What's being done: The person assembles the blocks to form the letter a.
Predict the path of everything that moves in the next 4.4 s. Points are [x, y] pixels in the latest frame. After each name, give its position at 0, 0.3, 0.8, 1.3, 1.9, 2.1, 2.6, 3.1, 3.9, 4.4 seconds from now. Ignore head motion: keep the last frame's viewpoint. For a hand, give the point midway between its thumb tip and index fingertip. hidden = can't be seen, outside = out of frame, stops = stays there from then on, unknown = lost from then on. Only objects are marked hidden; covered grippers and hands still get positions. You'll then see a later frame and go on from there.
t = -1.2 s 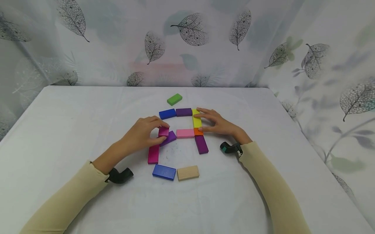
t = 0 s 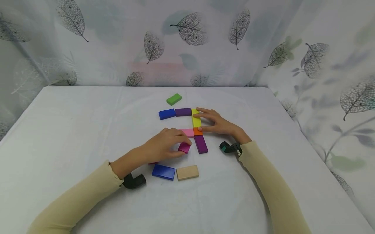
small square magenta block: [185, 148] [190, 154] [195, 159] [199, 162] stops
left hand: [189, 150] [194, 156] [196, 161] [198, 162] [199, 162] [196, 159] [182, 143] [172, 127] [163, 108] [163, 103]

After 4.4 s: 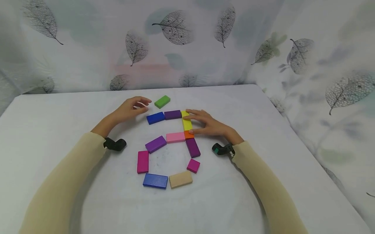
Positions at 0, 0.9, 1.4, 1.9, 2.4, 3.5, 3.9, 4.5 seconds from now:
green rectangular block: [162, 101] [162, 101] [164, 102] [163, 103] [157, 102] [155, 105] [161, 113] [173, 128]
left hand: [150, 106] [161, 101] [165, 102] [164, 105] [159, 103] [158, 107] [164, 114] [176, 130]

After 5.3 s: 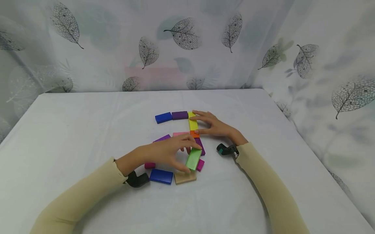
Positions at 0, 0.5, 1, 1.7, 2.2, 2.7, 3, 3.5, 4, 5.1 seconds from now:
green rectangular block: [194, 159] [199, 184] [199, 197] [204, 198] [208, 197] [213, 187] [213, 180] [211, 175] stops
left hand: [197, 161] [203, 185] [202, 198] [204, 193] [209, 194] [212, 183] [212, 178] [211, 173] [210, 173] [201, 166]

